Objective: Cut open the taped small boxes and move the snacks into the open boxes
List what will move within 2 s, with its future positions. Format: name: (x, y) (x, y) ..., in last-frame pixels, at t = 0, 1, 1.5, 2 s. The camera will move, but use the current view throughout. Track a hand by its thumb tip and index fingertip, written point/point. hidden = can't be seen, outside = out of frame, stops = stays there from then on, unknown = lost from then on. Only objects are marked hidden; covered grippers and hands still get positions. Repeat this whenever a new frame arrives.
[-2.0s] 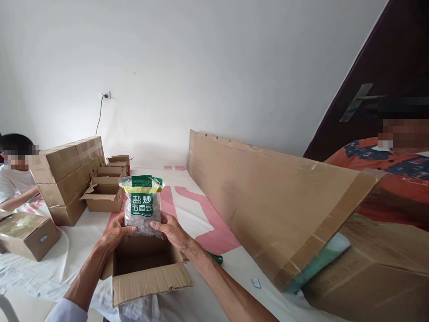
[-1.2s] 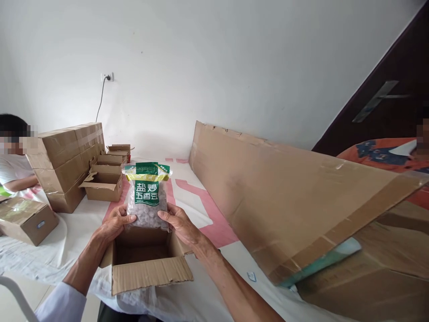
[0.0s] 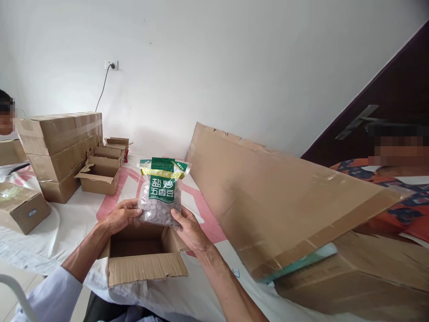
green and clear snack bag: (161, 191) (173, 180) (156, 184) (124, 193)
right hand: (172, 208)/(164, 201) (179, 189)/(175, 189) (164, 194)/(163, 193) (131, 193)/(132, 192)

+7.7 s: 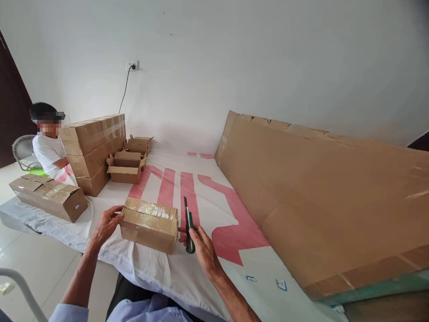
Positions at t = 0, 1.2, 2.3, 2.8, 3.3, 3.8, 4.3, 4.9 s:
green utility knife: (189, 228) (190, 219) (190, 215) (189, 214) (167, 209) (157, 210) (155, 208) (170, 205)
small taped cardboard box: (149, 224) (156, 225) (158, 225) (158, 225) (159, 228) stops
left hand: (124, 212)/(127, 208) (129, 217)/(130, 215) (134, 217)/(134, 215) (139, 221)/(142, 214) stops
right hand: (189, 225)/(184, 230) (189, 222)/(186, 222) (189, 221)/(186, 218) (191, 219)/(187, 216) (172, 211)/(168, 217) (163, 211)/(160, 217) (158, 207)/(166, 217) (170, 207)/(178, 215)

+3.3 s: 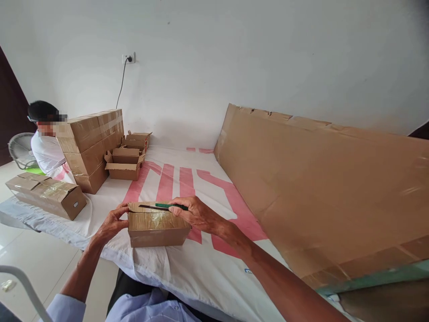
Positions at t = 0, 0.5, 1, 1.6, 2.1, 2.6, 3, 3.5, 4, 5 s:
green utility knife: (165, 206) (150, 207) (149, 204) (173, 200) (188, 208) (226, 201) (217, 223) (241, 238) stops
left hand: (137, 223)/(141, 211) (137, 224)/(142, 212) (135, 224)/(142, 212) (137, 221)/(143, 212) (138, 220)/(145, 210) (140, 220)/(146, 210) (141, 223)/(142, 201) (143, 232)/(139, 196) (130, 234)/(136, 199) (138, 222)/(137, 205)
right hand: (171, 207)/(167, 214) (162, 208)/(159, 214) (157, 204)/(165, 213) (168, 203)/(176, 211) (176, 209)/(184, 217) (218, 202)/(230, 213) (214, 229)/(210, 227) (187, 225)/(186, 200) (170, 238)/(172, 201) (178, 223)/(172, 201)

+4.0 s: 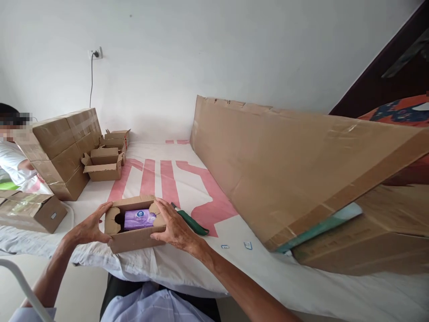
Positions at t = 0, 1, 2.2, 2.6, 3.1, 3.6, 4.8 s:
left hand: (113, 239)/(116, 203) (121, 225)/(119, 208) stops
right hand: (153, 235)/(152, 199) (159, 219)/(152, 198) (174, 202)/(164, 191) (158, 218)/(157, 206) (174, 208)/(164, 201) (160, 213)/(163, 209) (162, 217)/(163, 203)

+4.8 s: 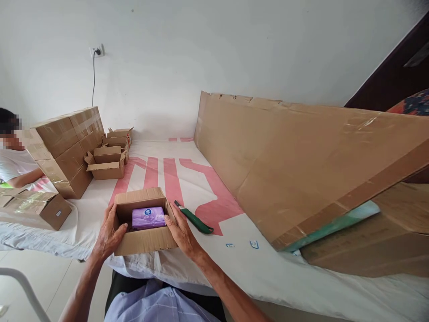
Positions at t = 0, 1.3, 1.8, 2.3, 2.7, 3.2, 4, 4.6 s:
purple packet: (148, 217) (139, 218) (140, 220) (142, 207) (140, 203) (130, 188) stops
left hand: (123, 222)/(119, 201) (125, 234)/(111, 203) (131, 239)/(116, 205) (128, 229)/(115, 200) (130, 213)/(134, 194) (123, 200)/(127, 188) (125, 203)/(129, 190) (124, 204)/(128, 191)
right hand: (165, 215)/(167, 201) (152, 220)/(151, 215) (154, 223)/(152, 218) (153, 208)/(150, 197) (150, 191)/(148, 186) (147, 189)/(141, 182) stops

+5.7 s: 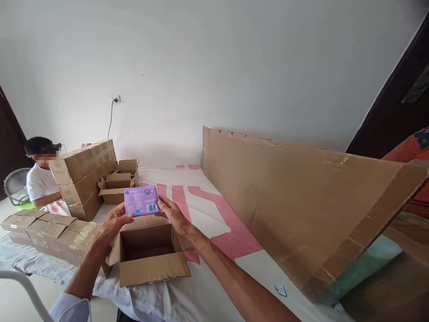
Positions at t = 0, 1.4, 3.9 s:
small taped cardboard box: (150, 250) (154, 246) (134, 210)
purple packet: (141, 201) (118, 200) (121, 194)
left hand: (134, 214)/(137, 203) (113, 204)/(118, 193) unknown
right hand: (157, 200)/(150, 194) (168, 230)/(162, 220) (152, 199)/(148, 197)

